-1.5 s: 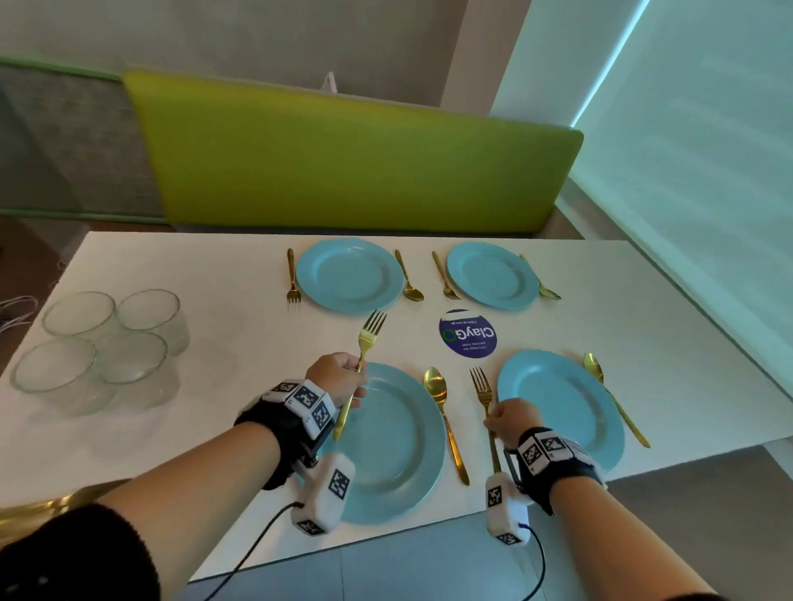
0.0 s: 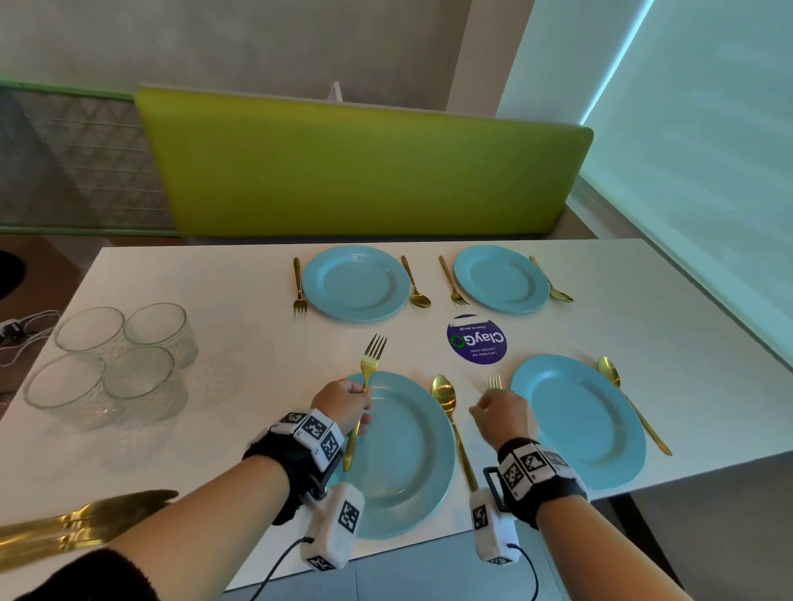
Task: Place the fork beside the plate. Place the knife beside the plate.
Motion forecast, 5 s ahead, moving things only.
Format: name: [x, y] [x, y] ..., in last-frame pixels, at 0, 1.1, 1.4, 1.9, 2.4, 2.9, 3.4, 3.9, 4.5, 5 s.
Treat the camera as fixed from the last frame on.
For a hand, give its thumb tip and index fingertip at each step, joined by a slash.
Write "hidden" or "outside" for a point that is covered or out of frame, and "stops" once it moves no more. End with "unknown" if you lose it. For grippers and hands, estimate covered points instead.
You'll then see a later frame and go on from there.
gold fork: [498, 389] [496, 431] stops
gold fork: [363, 397] [173, 493] [175, 474] [194, 466] [187, 478] [126, 486] stops
gold knife: hidden hidden hidden hidden hidden hidden hidden hidden [151, 481] [246, 456]
gold knife: [74, 527] [74, 527] [74, 527] [74, 527] [74, 527] [9, 547] [32, 528] [42, 502] [108, 473] [90, 421]
left hand: [370, 392]/[373, 398] [171, 445]/[164, 453] [172, 433]/[172, 439] [172, 436]/[164, 442] [146, 459]/[153, 457] [33, 523]/[60, 509] [44, 526]/[72, 511] [122, 496]/[104, 513] [154, 469]/[168, 459] [142, 427]/[151, 422]
right hand: [473, 405]/[478, 407] [274, 476]/[283, 478] [276, 463]/[288, 464] [287, 460]/[308, 457] [283, 451]/[316, 452] [214, 471]/[240, 469] [197, 495]/[218, 488] [133, 486]/[144, 500] [162, 474]/[145, 491] [250, 472]/[261, 475]

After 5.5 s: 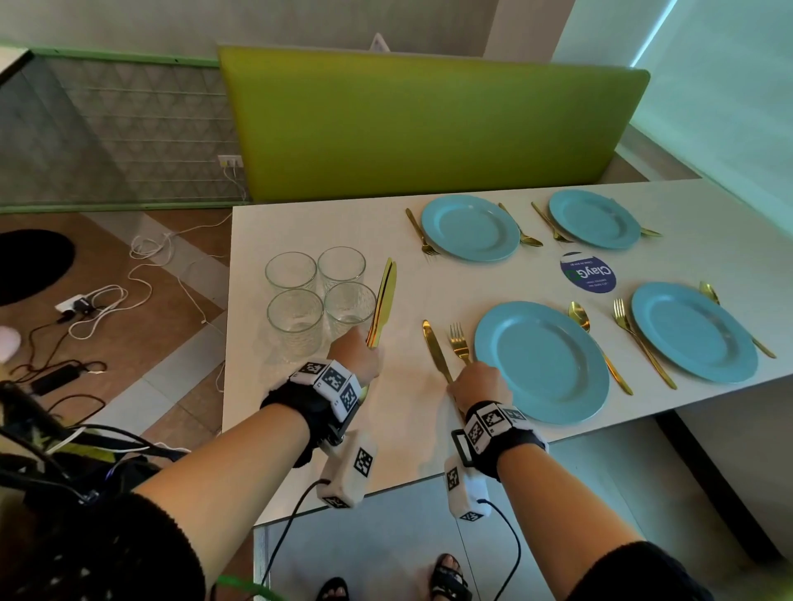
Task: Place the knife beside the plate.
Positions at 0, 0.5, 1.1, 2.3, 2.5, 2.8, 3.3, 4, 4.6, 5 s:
gold knife: [446, 372] [454, 366] [456, 366] [456, 367] [455, 366] [456, 367] [408, 400] stops
gold knife: hidden hidden hidden hidden hidden hidden hidden [586, 297] [689, 290] [667, 317]
gold knife: hidden hidden hidden hidden hidden hidden hidden hidden [570, 269] [553, 266]
gold knife: [374, 332] [378, 339] [380, 339] [397, 347] [398, 347] [399, 348] [405, 337] [546, 314] [581, 271] [566, 272]
left hand: [377, 347]/[372, 345] [383, 347]/[378, 349] [383, 350]/[378, 348] [391, 364]/[393, 358] [392, 364]/[393, 357] [393, 364]/[394, 358] [402, 355]/[402, 347] [537, 339]/[542, 328] [567, 292]/[572, 287] [550, 291]/[554, 286]
right hand: [461, 381]/[468, 382] [466, 378]/[472, 378] [467, 376]/[473, 379] [474, 390]/[474, 394] [476, 391]/[476, 396] [474, 391]/[476, 395] [491, 376]/[492, 374] [539, 324]/[549, 334] [635, 332]/[641, 336] [624, 352]/[625, 355]

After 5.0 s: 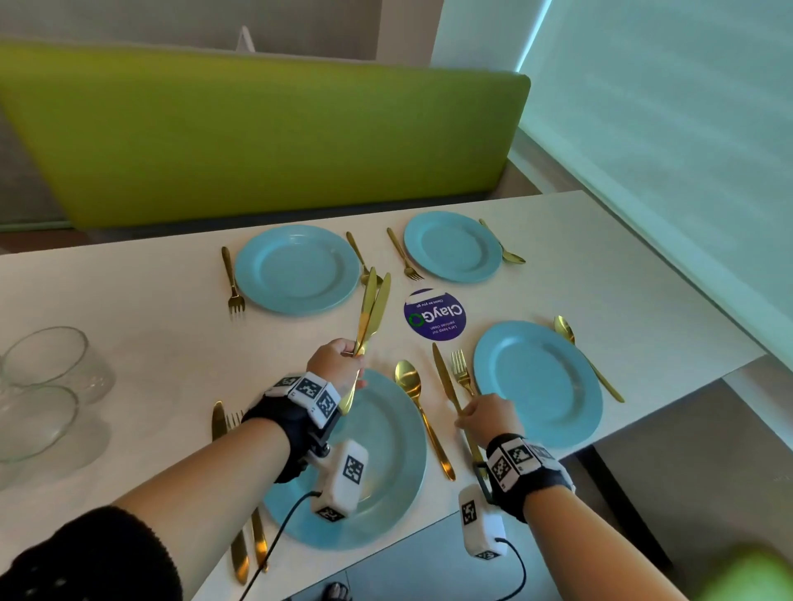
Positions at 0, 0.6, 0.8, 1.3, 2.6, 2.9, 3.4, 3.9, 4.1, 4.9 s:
gold knife: [457, 406] [458, 399] [458, 398] [461, 399] [457, 377] stops
gold knife: [363, 325] [359, 330] [359, 331] [356, 334] [339, 336] [358, 296] [392, 246] [391, 252] [390, 250] hidden
gold knife: [367, 337] [362, 341] [362, 342] [358, 347] [327, 337] [283, 272] [248, 258] [250, 253] [254, 252] [263, 265]
left hand: [360, 357]/[364, 350] [355, 358]/[358, 351] [355, 358]/[359, 351] [353, 364]/[356, 358] [340, 383]/[333, 358] [305, 278]/[296, 294] [258, 267]/[261, 271] [259, 263]/[260, 264] [264, 263]/[265, 265] [263, 281]/[268, 276]
right hand: [456, 420]/[461, 420] [464, 408]/[468, 409] [463, 408]/[468, 410] [465, 410]/[470, 408] [343, 368]/[340, 369] [370, 296]/[368, 300] [401, 253]/[402, 260] [395, 245]/[396, 252] [397, 245]/[398, 253] [337, 236]/[339, 238]

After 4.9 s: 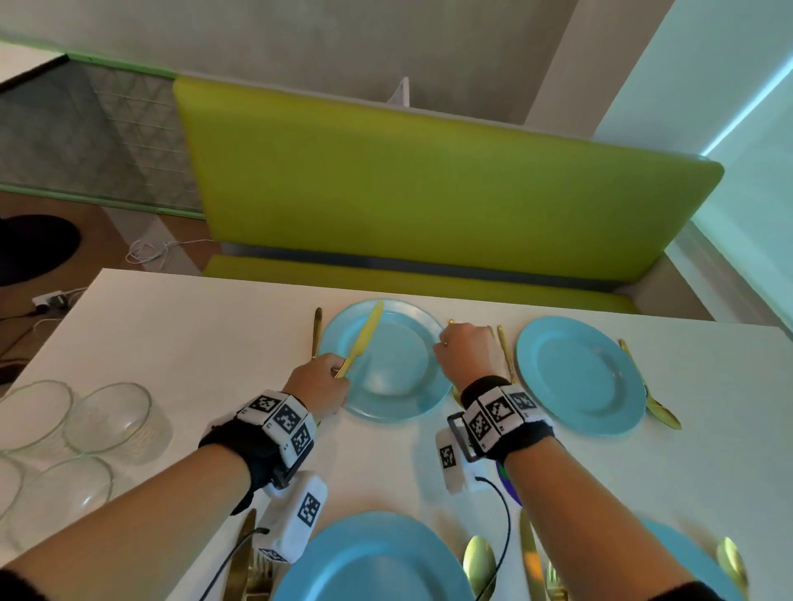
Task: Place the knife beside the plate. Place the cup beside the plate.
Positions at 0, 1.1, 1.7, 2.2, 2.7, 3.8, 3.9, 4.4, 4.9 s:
gold knife: [347, 364] [206, 476] [286, 346] [294, 341] [297, 343] [300, 364] stops
left hand: [343, 380]/[350, 372] [82, 433]/[98, 400] [149, 295]/[159, 290] [178, 291]/[185, 287] [181, 294]/[188, 290] [88, 388]/[96, 381] [54, 450]/[63, 445] outside [11, 548]/[9, 471]
right hand: [440, 342]/[442, 340] [205, 483]/[213, 476] [290, 346]/[297, 351] [299, 337]/[304, 344] [301, 335]/[305, 341] [226, 412]/[254, 413] [183, 468]/[220, 448] [46, 567]/[141, 474] [45, 551]/[129, 476]

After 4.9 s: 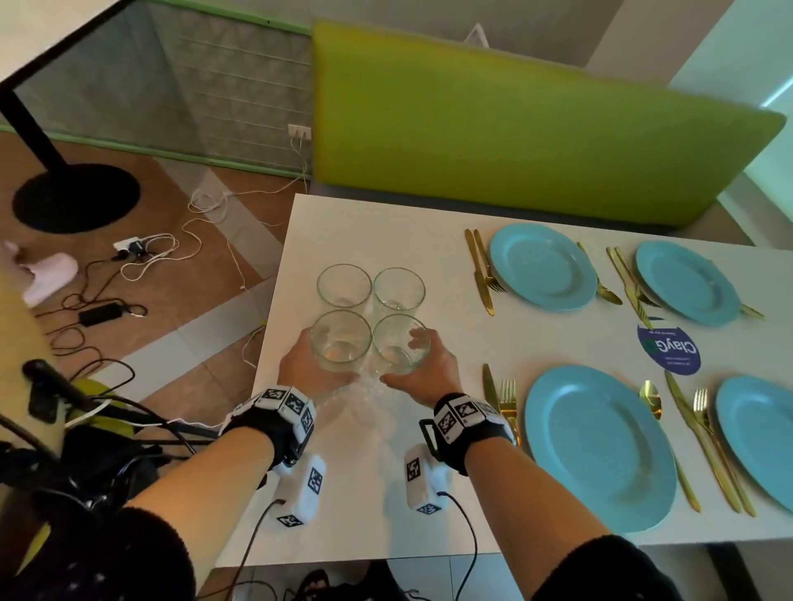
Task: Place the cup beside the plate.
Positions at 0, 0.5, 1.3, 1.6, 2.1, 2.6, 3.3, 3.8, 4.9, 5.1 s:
clear glass cup: [341, 346] [420, 343] [675, 311] [692, 314] [696, 316] [691, 321] [694, 337] stops
clear glass cup: [400, 347] [524, 344] outside outside outside [789, 356] stops
left hand: [359, 374]/[325, 331] [437, 381]/[407, 322] [688, 349]/[651, 298] [701, 346]/[670, 308] [706, 348]/[672, 310] [701, 352]/[669, 313] [700, 367]/[672, 322] [689, 347]/[631, 288] [365, 332]/[320, 281] [368, 328]/[331, 285]
right hand: [382, 376]/[411, 335] [499, 365]/[540, 334] [775, 357]/outside [788, 352]/outside [775, 351]/outside [765, 355]/outside [775, 373]/outside outside [376, 326]/[421, 287] [377, 319]/[415, 288]

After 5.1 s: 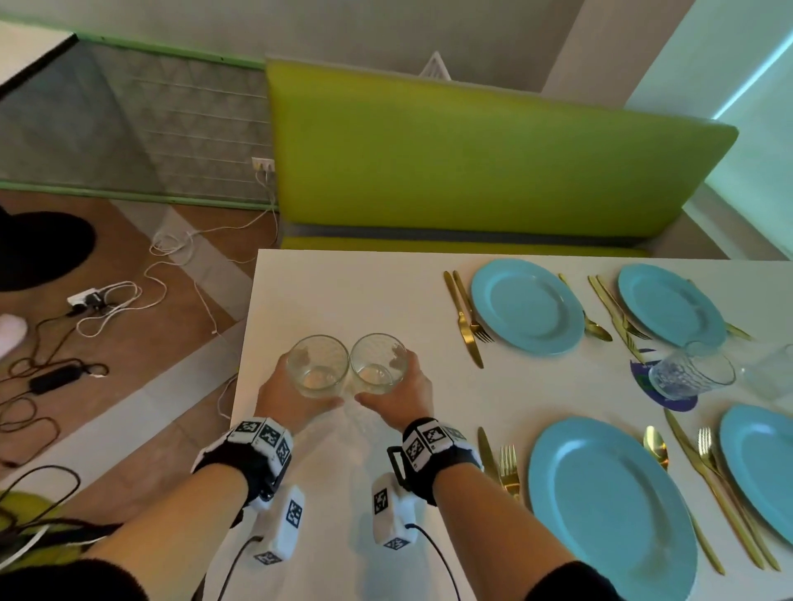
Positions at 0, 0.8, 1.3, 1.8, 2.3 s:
clear glass cup: [318, 369] [486, 347] [520, 353] [523, 358] [529, 371]
clear glass cup: [378, 366] [618, 361] [637, 373] stops
left hand: [348, 405]/[303, 355] [509, 383]/[475, 329] [542, 390]/[508, 336] [547, 395]/[510, 343] [553, 406]/[514, 353]
right hand: [357, 394]/[396, 351] [594, 372]/[632, 365] [613, 384]/[651, 379] [609, 384]/[653, 382] [616, 407]/[668, 384]

